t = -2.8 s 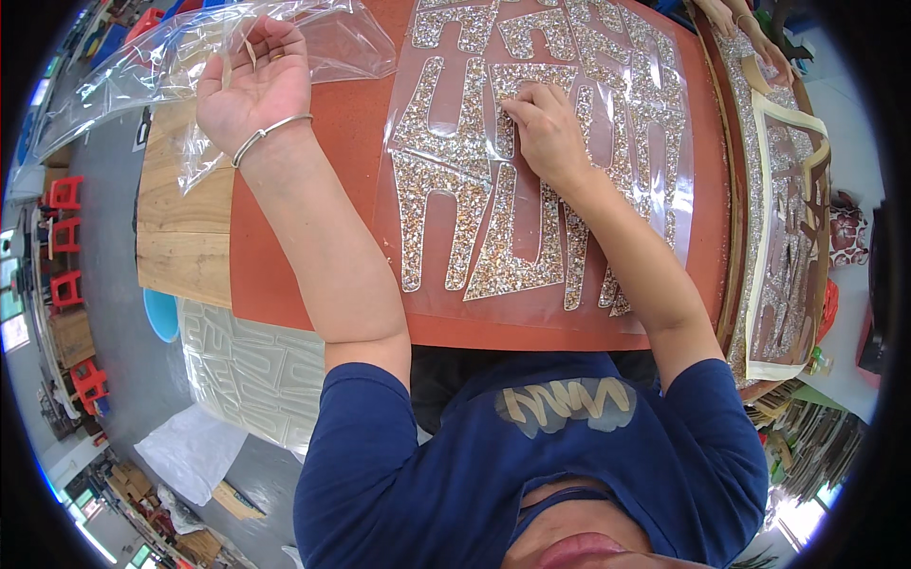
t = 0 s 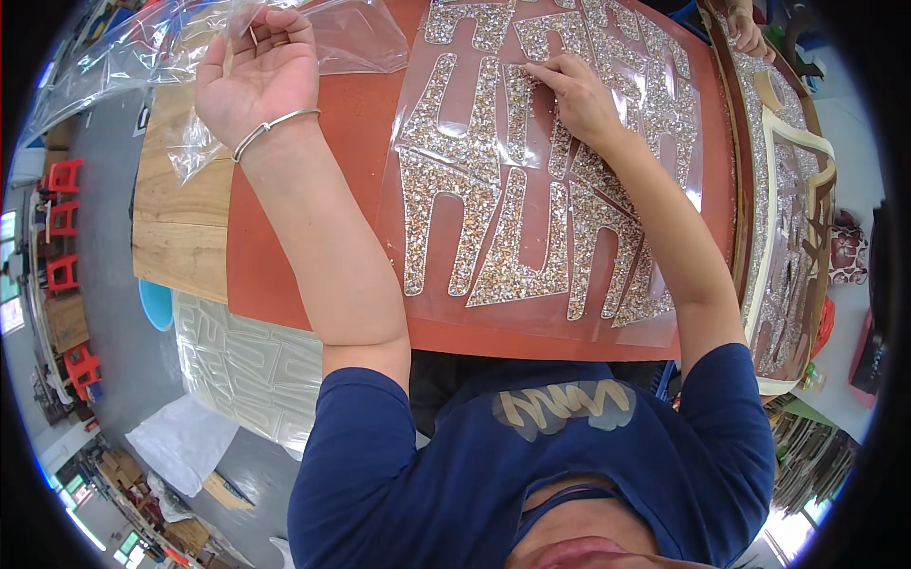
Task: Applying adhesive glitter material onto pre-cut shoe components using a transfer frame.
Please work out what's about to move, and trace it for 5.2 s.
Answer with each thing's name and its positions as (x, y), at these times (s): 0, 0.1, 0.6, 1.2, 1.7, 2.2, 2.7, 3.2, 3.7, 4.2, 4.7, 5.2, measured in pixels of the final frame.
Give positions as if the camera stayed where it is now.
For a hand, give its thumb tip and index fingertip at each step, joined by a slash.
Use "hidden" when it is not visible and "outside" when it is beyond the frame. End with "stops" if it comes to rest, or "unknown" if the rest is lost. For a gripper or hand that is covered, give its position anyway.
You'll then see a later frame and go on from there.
clear plastic film: (214, 50) (217, 48) (216, 49) (213, 54) (227, 32) (225, 34) (222, 32) (221, 39) (225, 26) (234, 68) (269, 127) (271, 132)
left hand: (213, 47)/(231, 25) (212, 45)/(231, 23) (214, 44)/(233, 22) (208, 54)/(226, 30) (213, 40)/(236, 17) (208, 43)/(229, 23) (208, 43)/(229, 22) (205, 52)/(225, 25) (200, 47)/(222, 24) (195, 112)/(209, 94) (259, 222)/(268, 208) (260, 232)/(272, 222)
right hand: (555, 86)/(530, 68) (561, 95)/(530, 73) (550, 90)/(517, 64) (754, 201)/(757, 188) (748, 256)/(747, 249) (750, 256)/(750, 254) (737, 198)/(740, 192) (524, 122)/(530, 123) (530, 156)/(521, 129) (516, 146)/(518, 125) (739, 293)/(740, 290) (732, 301)/(732, 302)

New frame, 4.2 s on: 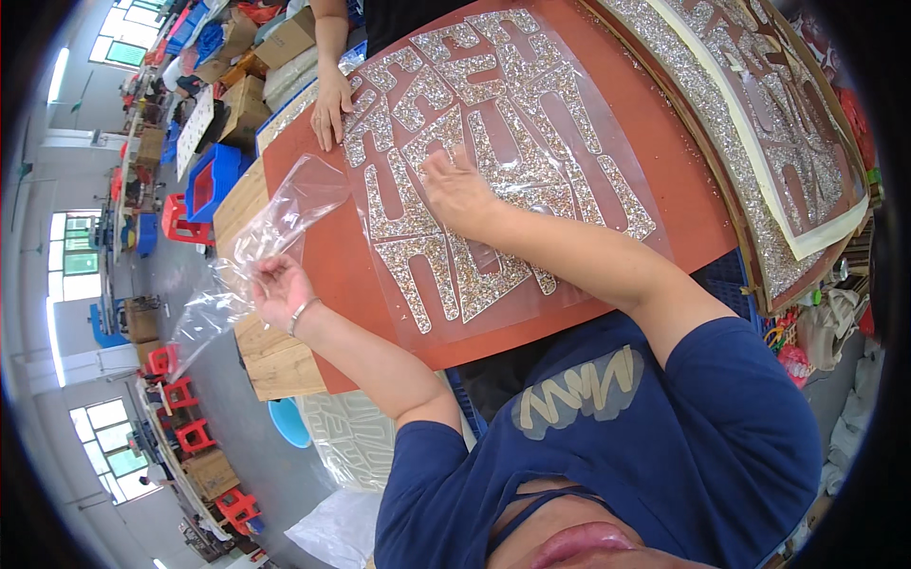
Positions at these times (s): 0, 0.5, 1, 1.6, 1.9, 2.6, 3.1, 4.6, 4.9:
clear plastic film: (256, 249) (297, 270) (299, 273) (298, 278) (311, 277) (318, 304) (346, 306) (422, 129) (487, 139)
left hand: (249, 282)/(251, 269) (320, 327)/(322, 317) (322, 332)/(326, 323) (324, 341)/(329, 331) (339, 350)/(348, 338) (370, 362)/(384, 338) (298, 401)/(342, 357) (250, 221)/(264, 213) (358, 294)/(355, 268)
right hand: (443, 195)/(437, 180) (731, 163)/(732, 159) (739, 175)/(740, 175) (719, 177)/(724, 185) (464, 389)/(446, 345) (396, 350)/(386, 333) (461, 299)/(419, 310) (663, 178)/(629, 138) (666, 143)/(645, 156)

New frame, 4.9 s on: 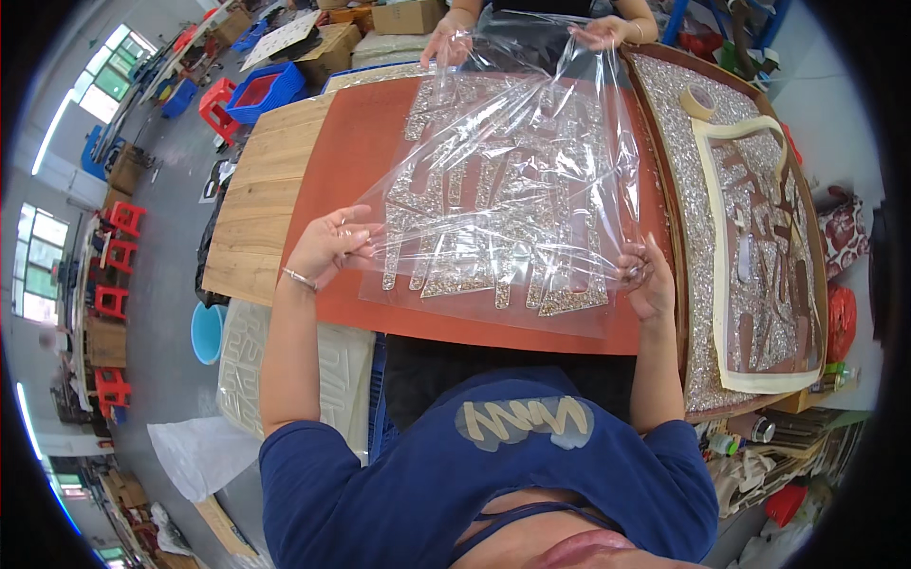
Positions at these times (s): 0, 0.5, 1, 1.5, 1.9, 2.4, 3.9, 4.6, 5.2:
clear plastic film: (520, 171) (509, 180) (507, 196) (506, 199) (507, 201) (509, 204) (504, 212) (502, 196) (502, 196)
left hand: (362, 228)/(367, 210) (384, 259)/(385, 252) (365, 259)/(370, 266) (352, 240)/(359, 248) (356, 259)/(362, 267) (364, 265)/(369, 269) (372, 276)/(363, 279) (363, 293)/(369, 269) (449, 200)/(422, 175)
right hand: (649, 242)/(628, 246) (657, 269)/(636, 262) (644, 284)/(624, 279) (633, 305)/(612, 300) (634, 317)/(616, 308) (643, 292)/(630, 283) (610, 313)/(618, 297) (610, 326)/(610, 299) (528, 226)/(553, 187)

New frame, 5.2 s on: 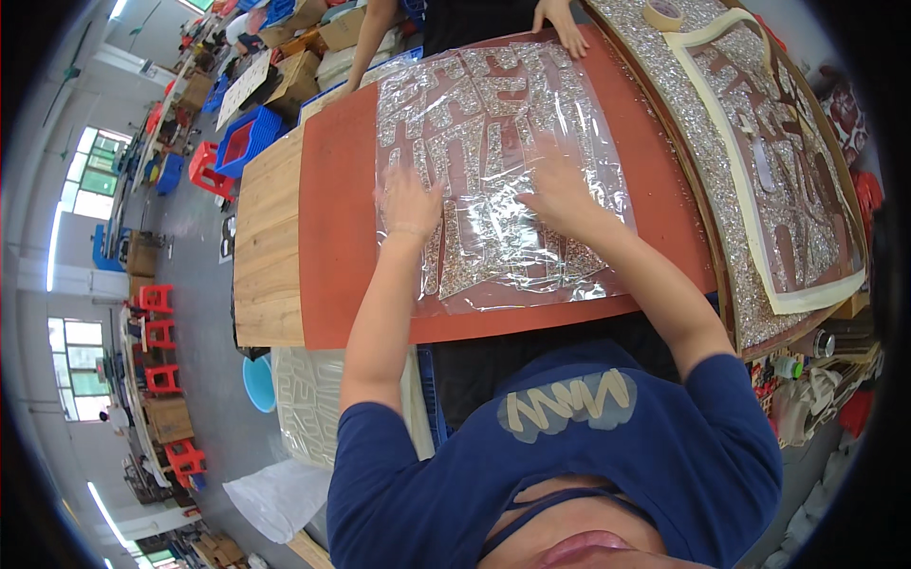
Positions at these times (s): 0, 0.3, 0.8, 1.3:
left hand: (445, 195)/(412, 178) (415, 169)/(389, 161) (467, 348)/(457, 329) (422, 376)/(385, 363)
right hand: (529, 198)/(542, 152) (533, 141)/(548, 109) (592, 284)/(591, 247) unknown

